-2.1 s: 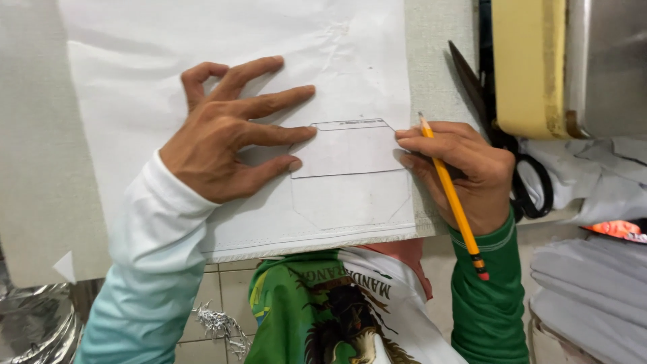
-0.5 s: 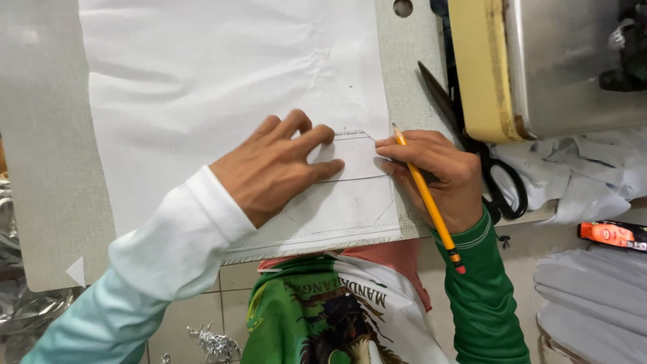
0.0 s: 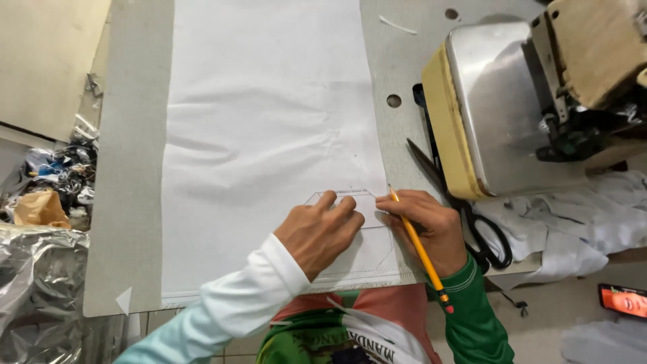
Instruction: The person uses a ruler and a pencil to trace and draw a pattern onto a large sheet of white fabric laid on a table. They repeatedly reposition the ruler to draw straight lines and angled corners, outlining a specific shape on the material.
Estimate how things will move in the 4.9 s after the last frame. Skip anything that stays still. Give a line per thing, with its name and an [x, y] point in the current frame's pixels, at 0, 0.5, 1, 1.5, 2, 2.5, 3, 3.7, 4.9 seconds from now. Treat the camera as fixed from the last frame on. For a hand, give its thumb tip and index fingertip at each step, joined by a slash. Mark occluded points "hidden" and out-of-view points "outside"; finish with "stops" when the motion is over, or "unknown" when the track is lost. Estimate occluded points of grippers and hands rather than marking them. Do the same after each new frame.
yellow pencil with red eraser: [421, 250] [421, 251] [421, 247] [449, 253] [435, 260] [428, 260] [449, 255] [433, 214] [392, 174]
left hand: [339, 224]/[348, 224] [340, 225]/[354, 220] [344, 229]/[368, 219] [342, 223]/[376, 215] [337, 220]/[377, 215] [344, 219]/[376, 213] [346, 220]/[375, 214] [352, 221]/[375, 214] [363, 252]/[370, 215]
right hand: [385, 215]/[377, 206] [387, 214]/[377, 206] [388, 212]/[379, 205] [415, 213]/[409, 184] [402, 224]/[405, 219] [397, 222]/[399, 219] [411, 229]/[415, 211] [391, 199]/[392, 189] [351, 178]/[355, 175]

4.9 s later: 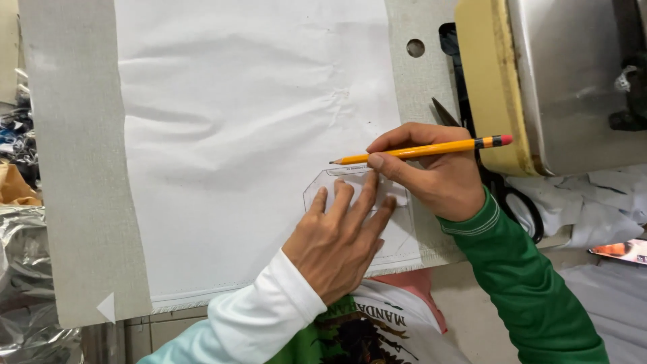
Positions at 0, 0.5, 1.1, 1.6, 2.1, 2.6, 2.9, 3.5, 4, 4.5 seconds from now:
yellow pencil with red eraser: [422, 151] [405, 150] [471, 162] [426, 186] [400, 192] [354, 199] [334, 187] [344, 183] [327, 181] [265, 195]
white pattern template with angled corners: [356, 191] [353, 192] [355, 189] [358, 191] [363, 196] [376, 198] [367, 197] [379, 188] [383, 191] [362, 194]
left hand: [381, 240]/[389, 197] [376, 237]/[386, 194] [370, 228]/[390, 196] [368, 221]/[392, 197] [333, 212]/[366, 199] [327, 210]/[365, 182] [326, 181]/[337, 187] [325, 197]/[362, 172] [308, 186]/[341, 177] [282, 170]/[284, 177]
right hand: [370, 157]/[373, 151] [356, 158]/[358, 156] [409, 160]/[413, 156] [402, 176]/[385, 173] [376, 197]/[378, 185] [373, 204]/[374, 196] [366, 206]/[364, 206] [356, 201]/[358, 193] [358, 199]/[353, 202] [335, 210]/[342, 218]

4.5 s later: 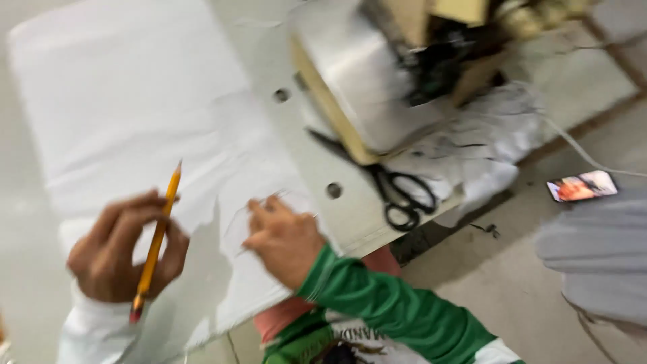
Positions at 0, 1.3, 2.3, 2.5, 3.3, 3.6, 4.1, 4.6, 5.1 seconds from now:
yellow pencil with red eraser: [157, 243] [183, 273] [174, 307] [165, 294] [173, 292] [176, 305] [190, 307] [224, 308] [229, 313]
white pattern template with angled corners: [271, 217] [265, 223] [260, 225] [258, 226] [256, 226] [255, 227] [257, 226] stops
left hand: [169, 220]/[168, 224] [203, 258]/[206, 249] [188, 285]/[196, 280] [180, 273]/[187, 269] [190, 275]/[195, 272] [188, 286]/[195, 280] [197, 289]/[204, 281] [218, 290]/[213, 296] [223, 295]/[216, 304]
right hand: [250, 239]/[260, 244] [241, 244]/[242, 228] [242, 244]/[239, 229] [240, 244]/[238, 229] [242, 244]/[236, 230] [239, 246]/[237, 230] [240, 245]/[237, 228] [246, 241]/[238, 227] [244, 242]/[240, 227]

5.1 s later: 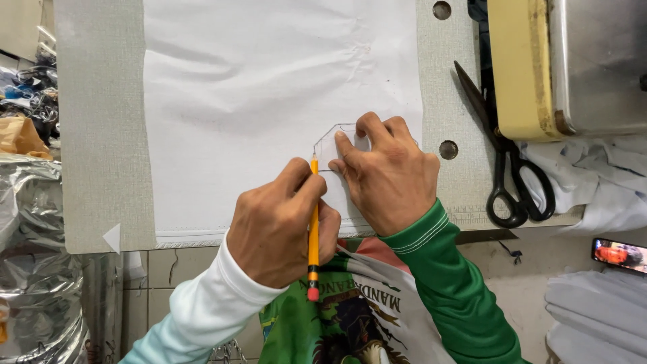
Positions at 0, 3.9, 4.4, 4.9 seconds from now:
yellow pencil with red eraser: [314, 224] [251, 78] [550, 116] [426, 205]
white pattern template with angled corners: [364, 148] [390, 148] [382, 143] [363, 76]
large white fabric sheet: [283, 79] [283, 79] [283, 79] [295, 49]
left hand: [311, 203]/[307, 209] [328, 25]/[321, 38] [368, 156]/[364, 108] [380, 79]/[328, 51]
right hand: [334, 159]/[341, 141] [437, 85]/[447, 96] [522, 104]/[542, 100] [421, 167]/[400, 146]

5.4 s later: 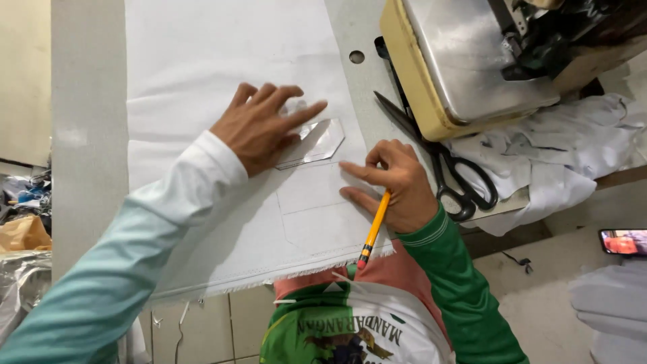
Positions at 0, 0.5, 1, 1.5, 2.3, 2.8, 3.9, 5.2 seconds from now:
yellow pencil with red eraser: [382, 206] [365, 202] [387, 197] [375, 205] [367, 204] [366, 203] [368, 205] [362, 208]
left hand: [297, 134]/[320, 103] [304, 136]/[307, 123] [306, 146]/[309, 129] [306, 155]/[309, 136] stops
right hand: [344, 188]/[341, 165] [334, 179]/[332, 145] [363, 159]/[349, 142] [353, 167]/[341, 153] [351, 169]/[337, 156] stops

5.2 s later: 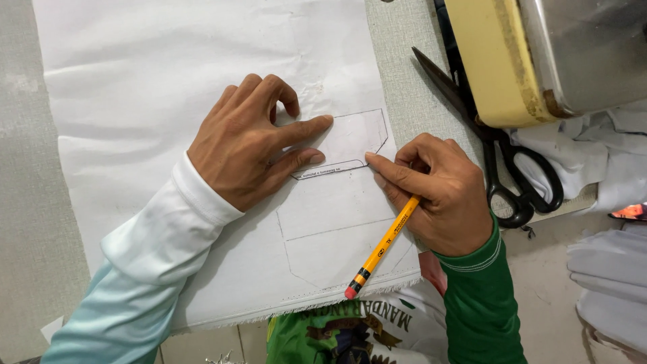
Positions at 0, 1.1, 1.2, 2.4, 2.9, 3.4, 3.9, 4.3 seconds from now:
yellow pencil with red eraser: [398, 224] [394, 223] [394, 221] [454, 173] [451, 181] [460, 208] [451, 178] [457, 196]
left hand: [324, 153]/[326, 124] [327, 152]/[338, 131] [331, 155]/[352, 143] [290, 164]/[370, 145] [288, 165]/[373, 147] stops
right hand: [380, 171]/[367, 155] [381, 170]/[366, 157] [381, 169]/[366, 158] [417, 139]/[407, 117] [414, 143]/[402, 123] [425, 168]/[407, 148] [410, 144]/[405, 122] [415, 154]/[406, 136]

